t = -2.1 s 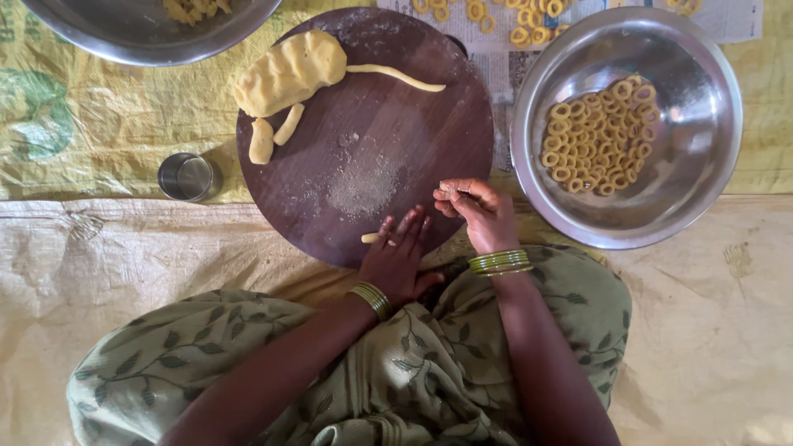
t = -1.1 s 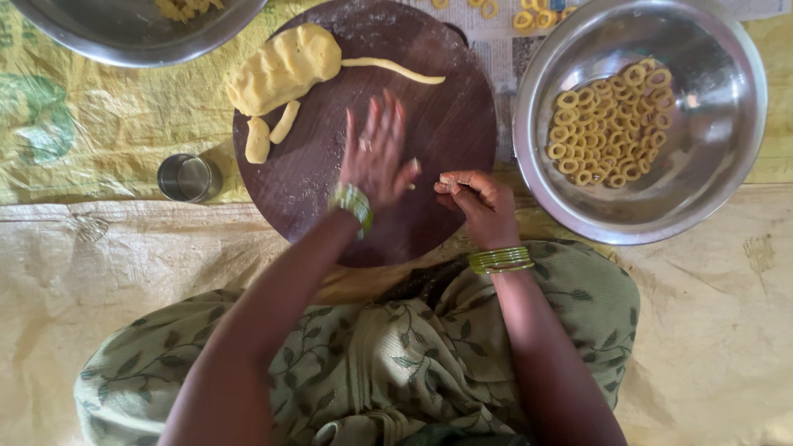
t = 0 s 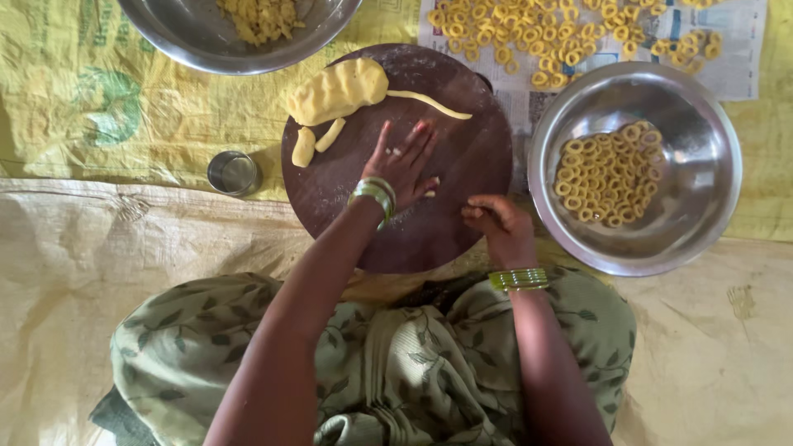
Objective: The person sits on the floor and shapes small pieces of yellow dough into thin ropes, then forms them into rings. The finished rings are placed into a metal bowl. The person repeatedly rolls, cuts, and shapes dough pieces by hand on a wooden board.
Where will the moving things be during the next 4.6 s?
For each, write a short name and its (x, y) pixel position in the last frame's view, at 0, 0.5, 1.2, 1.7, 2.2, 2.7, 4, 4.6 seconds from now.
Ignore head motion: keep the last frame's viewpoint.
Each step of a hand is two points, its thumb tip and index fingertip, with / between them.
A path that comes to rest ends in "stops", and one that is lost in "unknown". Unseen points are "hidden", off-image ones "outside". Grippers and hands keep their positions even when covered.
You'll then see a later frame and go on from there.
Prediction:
thin yellow dough rope: (428, 193) (410, 211) (399, 191) (391, 200) (356, 226) (347, 204) hidden (350, 225)
left hand: (439, 184)/(436, 138) (418, 186)/(397, 139) (411, 225)/(391, 178) (406, 250)/(394, 202) (302, 229)/(308, 219) (301, 194)/(291, 174) (310, 182)/(313, 175) (288, 213)/(282, 190)
right hand: (476, 216)/(473, 204) (479, 212)/(470, 199) (471, 213)/(469, 194) (470, 214)/(465, 197) (437, 242)/(432, 232) (374, 252)/(370, 199) (326, 219)/(341, 168) (335, 268)/(342, 215)

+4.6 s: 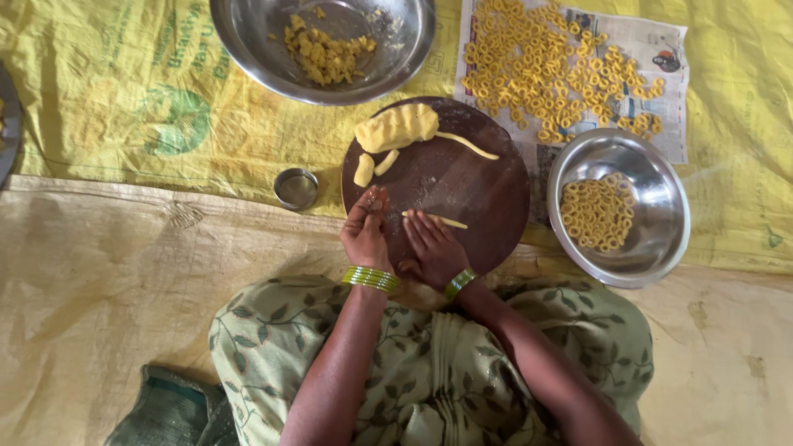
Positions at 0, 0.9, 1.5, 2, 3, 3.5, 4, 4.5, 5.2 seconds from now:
thin yellow dough rope: (436, 219) (432, 192) (435, 230) (438, 230) (405, 205) (417, 205) (404, 217) (405, 222) (416, 228)
left hand: (377, 209)/(373, 188) (379, 188)/(382, 179) (378, 191)/(382, 183) (375, 195)/(348, 186) (368, 195)/(340, 189) (369, 199)/(344, 190) stops
right hand: (399, 265)/(410, 218) (427, 215)/(433, 175) (417, 270)/(419, 223) (402, 259)/(400, 225) (408, 189)/(398, 180) (415, 238)/(428, 195) (403, 269)/(412, 220) (405, 278)/(415, 225) (417, 280)/(428, 229)

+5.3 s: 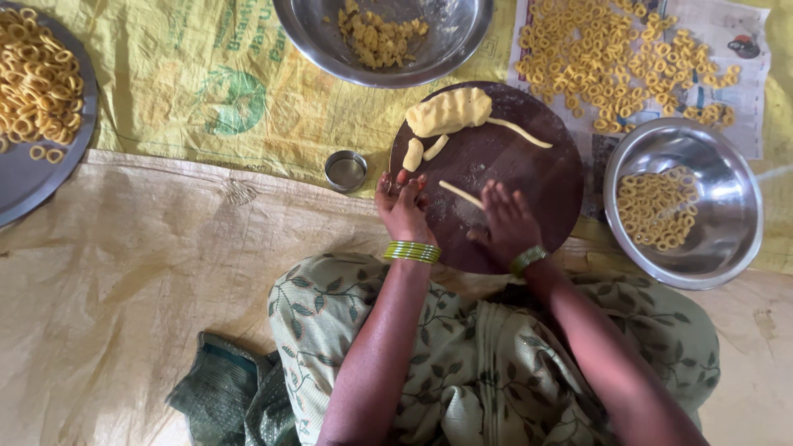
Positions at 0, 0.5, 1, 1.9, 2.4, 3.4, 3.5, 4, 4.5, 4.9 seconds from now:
thin yellow dough rope: (472, 201) (459, 220) (481, 211) (493, 194) (503, 188) (499, 207) (509, 196) (505, 200) (500, 215) (501, 214)
left hand: (413, 182)/(386, 173) (413, 182)/(385, 173) (419, 192)/(393, 183) (417, 201)/(395, 190) (418, 199)/(396, 190) (420, 194)/(397, 184) stops
right hand: (469, 233)/(488, 188) (459, 272)/(472, 227) (484, 258)/(502, 213) (508, 211)/(532, 174) (539, 216)/(542, 206) (499, 258)/(519, 220) (511, 233)/(536, 197) (505, 250)/(526, 213) (509, 269)/(520, 232) (506, 271)/(522, 232)

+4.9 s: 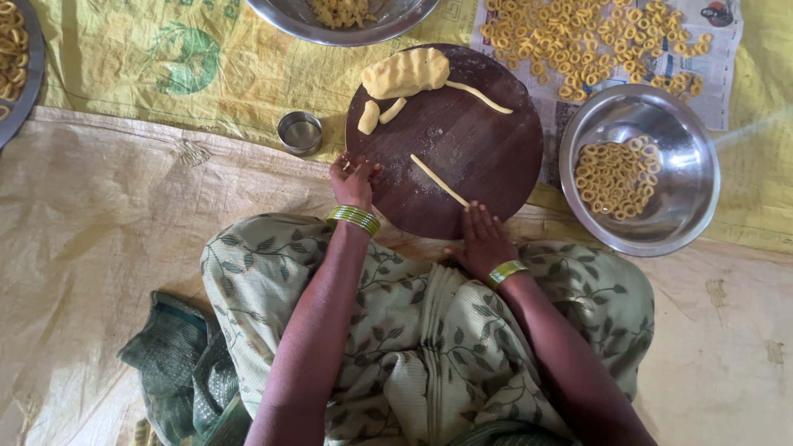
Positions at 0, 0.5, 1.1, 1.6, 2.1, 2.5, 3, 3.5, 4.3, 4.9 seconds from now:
thin yellow dough rope: (447, 187) (440, 188) (448, 181) (451, 175) (445, 174) (436, 171) (468, 164) (477, 162) (432, 183) (416, 176)
right hand: (449, 243)/(468, 206) (441, 244)/(463, 206) (451, 227)/(474, 194) (445, 218)/(472, 185) (433, 221)/(459, 182) (421, 231)/(443, 188) (449, 200)/(482, 164) (458, 194)/(496, 163) (416, 211)/(446, 173) (390, 230)/(417, 184)

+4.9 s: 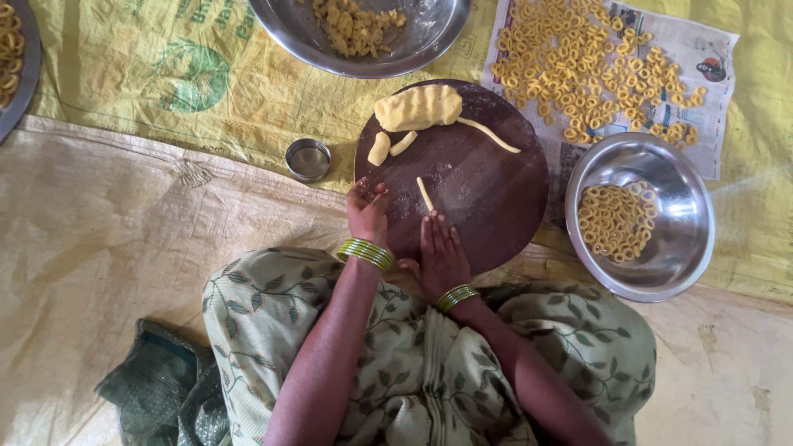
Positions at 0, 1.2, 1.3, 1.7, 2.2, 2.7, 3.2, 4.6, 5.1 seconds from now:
thin yellow dough rope: (430, 207) (468, 222) (452, 198) (468, 211) (472, 210) (460, 193) (436, 174) (445, 164) (445, 164)
right hand: (401, 260)/(429, 215) (455, 219)/(485, 190) (422, 238)/(458, 203) (447, 223)/(484, 191) (458, 212)/(491, 184) (439, 211)/(472, 181) (410, 214)/(444, 179) (427, 178)/(458, 148) (426, 178)/(459, 148)

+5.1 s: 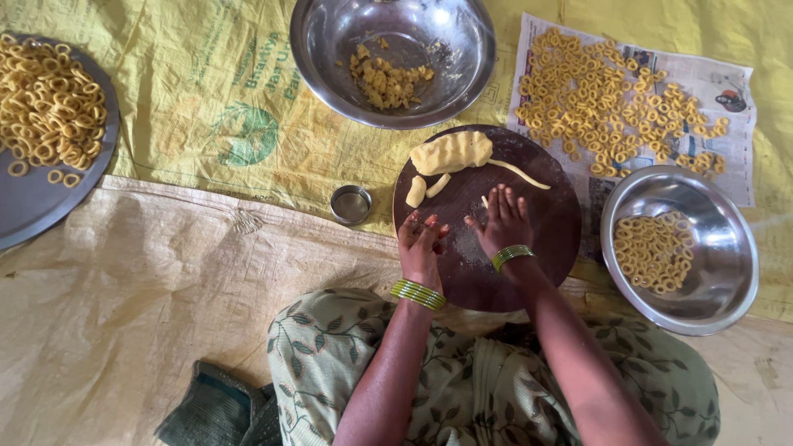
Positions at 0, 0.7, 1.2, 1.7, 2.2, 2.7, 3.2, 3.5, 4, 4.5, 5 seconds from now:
thin yellow dough rope: (486, 203) (480, 264) (480, 264) (469, 217) (468, 217) (476, 231) (483, 246) (488, 255) (460, 216) (460, 219) (493, 240)
right hand: (465, 217)/(495, 186) (476, 215)/(476, 210) (476, 190)/(479, 191) (453, 238)/(481, 207) (451, 240)/(478, 208) (439, 242)/(457, 208) (436, 241)/(453, 203) (460, 223)/(486, 192) (441, 259)/(463, 223) (441, 266)/(466, 228) (478, 262)/(506, 228)

